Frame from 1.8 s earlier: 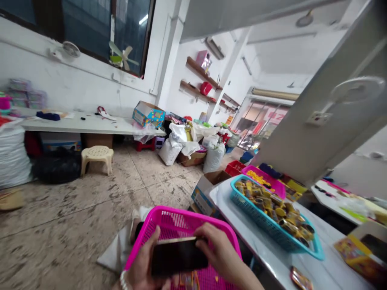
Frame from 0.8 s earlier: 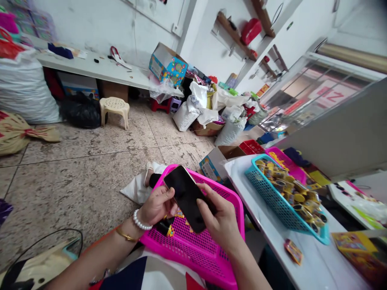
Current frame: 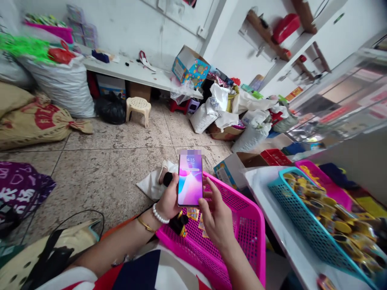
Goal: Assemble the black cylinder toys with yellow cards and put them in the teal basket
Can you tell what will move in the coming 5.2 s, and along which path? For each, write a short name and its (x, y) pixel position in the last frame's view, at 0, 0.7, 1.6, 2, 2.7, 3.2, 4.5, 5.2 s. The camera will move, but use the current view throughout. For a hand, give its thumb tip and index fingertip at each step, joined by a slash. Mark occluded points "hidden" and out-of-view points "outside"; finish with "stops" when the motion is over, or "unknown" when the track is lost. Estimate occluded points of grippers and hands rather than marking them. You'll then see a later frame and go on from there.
black smartphone: (190, 179) (186, 175) (190, 179) (191, 180) (189, 180) (189, 177) (197, 187) (192, 180)
left hand: (178, 171)/(198, 173) (170, 166)/(194, 172) (175, 171)/(195, 174) (176, 171)/(196, 172) (177, 172)/(195, 172) (178, 170)/(197, 171) (180, 173)/(201, 177) (173, 170)/(198, 175)
right hand: (202, 198)/(208, 179) (214, 192)/(219, 175) (194, 202)/(196, 186) (186, 204)/(188, 187) (203, 196)/(206, 182) (206, 200)/(206, 188) (204, 178)/(206, 164) (207, 201)/(206, 189)

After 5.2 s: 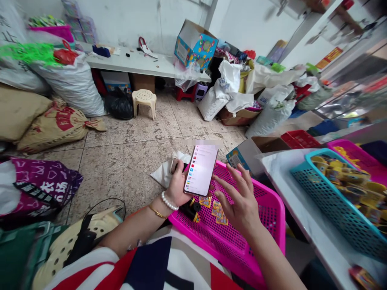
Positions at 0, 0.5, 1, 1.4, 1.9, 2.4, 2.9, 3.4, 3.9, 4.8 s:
left hand: (181, 160)/(207, 163) (181, 160)/(206, 161) (180, 159)/(204, 160) (180, 159)/(207, 160) (181, 159)/(209, 163) (184, 161)/(208, 165) (183, 162)/(210, 167) (183, 162)/(209, 164) (184, 161)/(209, 164) (192, 164)/(209, 164)
right hand: (218, 190)/(216, 178) (203, 198)/(200, 186) (202, 198)/(199, 187) (207, 197)/(206, 196) (211, 194)/(208, 189) (213, 187)/(214, 169) (214, 184)/(215, 166) (213, 183)/(215, 166) (212, 184)/(215, 166) (207, 200)/(206, 185)

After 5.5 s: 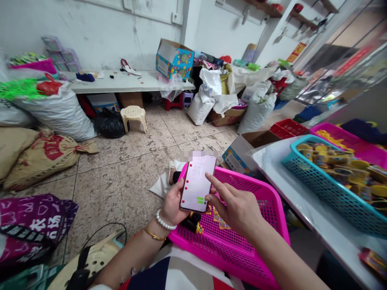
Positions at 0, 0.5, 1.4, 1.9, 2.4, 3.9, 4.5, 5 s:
right hand: (209, 194)/(209, 175) (217, 190)/(218, 172) (238, 174)/(235, 176) (238, 174)/(235, 176) (250, 162)/(256, 157) (248, 165)/(258, 159) stops

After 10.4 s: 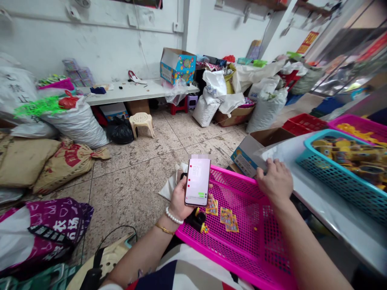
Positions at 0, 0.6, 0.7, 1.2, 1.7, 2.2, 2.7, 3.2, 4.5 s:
black smartphone: (197, 181) (197, 182) (197, 181) (198, 182) (197, 181) (206, 189) (200, 183) (210, 190) (205, 188)
left hand: (187, 175)/(205, 174) (187, 175)/(205, 174) (187, 175)/(205, 174) (187, 174)/(205, 173) (186, 174)/(207, 173) (192, 179)/(216, 180) (187, 177)/(208, 176) (197, 184)/(212, 180) (191, 179)/(213, 182)
right hand: (261, 168)/(269, 159) (260, 168)/(270, 159) (260, 168)/(269, 159) (260, 168)/(269, 159) (260, 164)/(275, 156) (228, 200)/(228, 179) (223, 226)/(215, 210) (221, 194)/(218, 172) (233, 184)/(235, 170)

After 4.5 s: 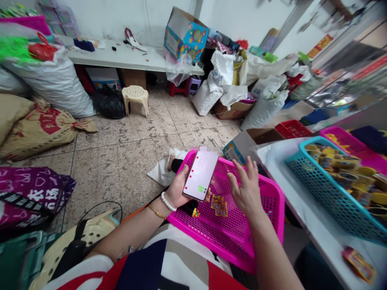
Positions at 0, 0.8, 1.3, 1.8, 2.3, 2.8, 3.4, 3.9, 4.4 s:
black smartphone: (201, 175) (207, 186) (204, 183) (202, 177) (200, 174) (197, 173) (197, 171) (203, 178) (201, 176)
left hand: (188, 165)/(210, 170) (193, 170)/(215, 178) (190, 168)/(212, 176) (185, 165)/(207, 169) (182, 163)/(203, 164) (179, 163)/(202, 164) (180, 162)/(201, 162) (186, 166)/(211, 172) (185, 165)/(206, 167)
right hand: (228, 174)/(232, 161) (216, 178)/(220, 161) (219, 178)/(223, 161) (213, 181)/(215, 166) (201, 196)/(199, 185) (193, 217)/(191, 204) (205, 199)/(202, 191) (224, 180)/(227, 165) (220, 182)/(222, 169)

